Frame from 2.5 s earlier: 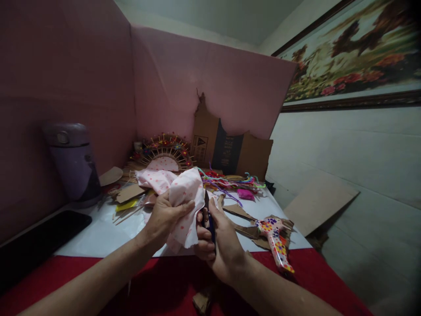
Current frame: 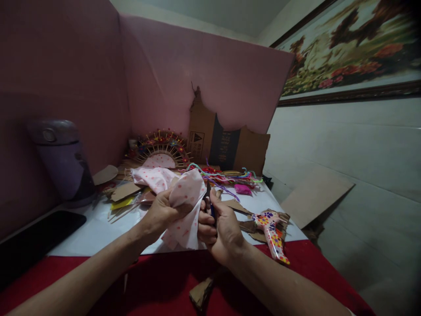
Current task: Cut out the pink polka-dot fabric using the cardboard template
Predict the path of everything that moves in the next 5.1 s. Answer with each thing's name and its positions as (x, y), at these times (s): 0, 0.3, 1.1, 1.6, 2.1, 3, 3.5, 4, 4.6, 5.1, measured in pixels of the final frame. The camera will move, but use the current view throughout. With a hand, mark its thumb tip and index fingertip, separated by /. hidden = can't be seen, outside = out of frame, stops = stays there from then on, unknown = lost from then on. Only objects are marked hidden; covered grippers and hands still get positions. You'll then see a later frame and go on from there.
black thread snips: (209, 202) (210, 201) (212, 199) (212, 196) (209, 196) (215, 194) (216, 192) (226, 195) (233, 186) (233, 188)
pink polka-dot fabric: (183, 228) (183, 228) (184, 228) (184, 227) (183, 229) (186, 227) (187, 227) (192, 226) stops
fabric-covered semicircular template: (187, 188) (188, 188) (189, 191) (189, 191) (187, 193) (192, 195) (192, 195) (193, 197) (193, 197) (190, 196)
left hand: (196, 206)/(194, 203) (195, 207)/(194, 203) (196, 211)/(195, 204) (196, 211)/(195, 201) (194, 212)/(196, 203) (193, 213)/(196, 208) (193, 215)/(194, 211) (198, 218)/(199, 204) (201, 220)/(200, 207) (197, 202)/(199, 205)
right hand: (211, 189)/(206, 207) (212, 188)/(206, 206) (215, 185)/(209, 202) (216, 184)/(209, 201) (212, 185)/(207, 203) (219, 181)/(213, 199) (221, 178)/(215, 197) (228, 176)/(221, 190) (214, 185)/(225, 186) (220, 181)/(224, 183)

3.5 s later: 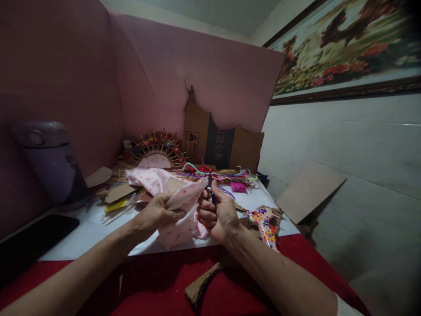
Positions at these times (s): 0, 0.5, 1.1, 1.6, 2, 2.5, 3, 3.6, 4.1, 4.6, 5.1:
black thread snips: (210, 190) (220, 193) (227, 185) (227, 186) (228, 186) (218, 189) (214, 189) (214, 188) (201, 201) (186, 202) (182, 200)
pink polka-dot fabric: (182, 226) (187, 225) (188, 224) (187, 226) (186, 221) (183, 222) (170, 231) stops
fabric-covered semicircular template: (186, 195) (187, 196) (186, 196) (182, 196) (172, 192) (163, 182) (152, 179) (172, 200) (182, 193) stops
left hand: (188, 214)/(189, 210) (192, 217)/(193, 203) (195, 218)/(194, 206) (191, 201)/(194, 204) (174, 186)/(173, 191) (166, 181)/(169, 178) (162, 176)/(170, 171) (163, 192)/(168, 181) (177, 187)/(178, 189) (183, 190)/(183, 201) (181, 188)/(180, 196)
right hand: (215, 177)/(209, 195) (222, 174)/(215, 189) (208, 184)/(219, 184) (214, 180)/(218, 182) (216, 180)/(219, 185) (205, 186)/(209, 191) (201, 192)/(202, 191) (205, 186)/(206, 191) (199, 189)/(196, 196) (184, 211)/(185, 193) (184, 211)/(182, 202)

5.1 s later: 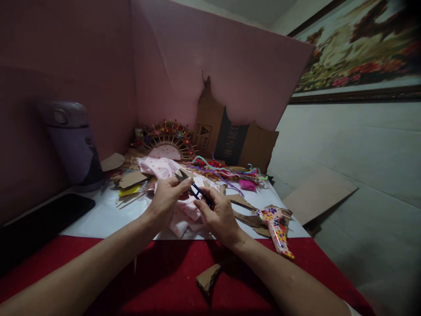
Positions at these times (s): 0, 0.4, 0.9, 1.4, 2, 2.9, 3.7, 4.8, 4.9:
left hand: (196, 179)/(193, 187) (200, 186)/(195, 194) (199, 185)/(194, 194) (200, 186)/(195, 195) (200, 186)/(196, 196) (201, 187)/(197, 197) (204, 191)/(198, 201) stops
right hand: (197, 202)/(195, 193) (198, 197)/(197, 191) (195, 202)/(197, 191) (197, 200)/(197, 193) (196, 200)/(195, 194) (199, 197)/(195, 197) (195, 201)/(193, 205) stops

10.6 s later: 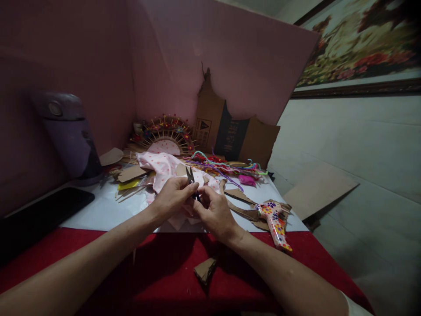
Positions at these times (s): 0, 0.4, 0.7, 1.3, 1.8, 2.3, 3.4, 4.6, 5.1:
right hand: (190, 199)/(192, 199) (191, 201)/(190, 199) (192, 203)/(190, 200) (192, 205)/(193, 204) (193, 208)/(193, 205) (193, 209)/(193, 206) (192, 207)/(193, 205) (191, 210)/(193, 207) (191, 212)/(193, 207)

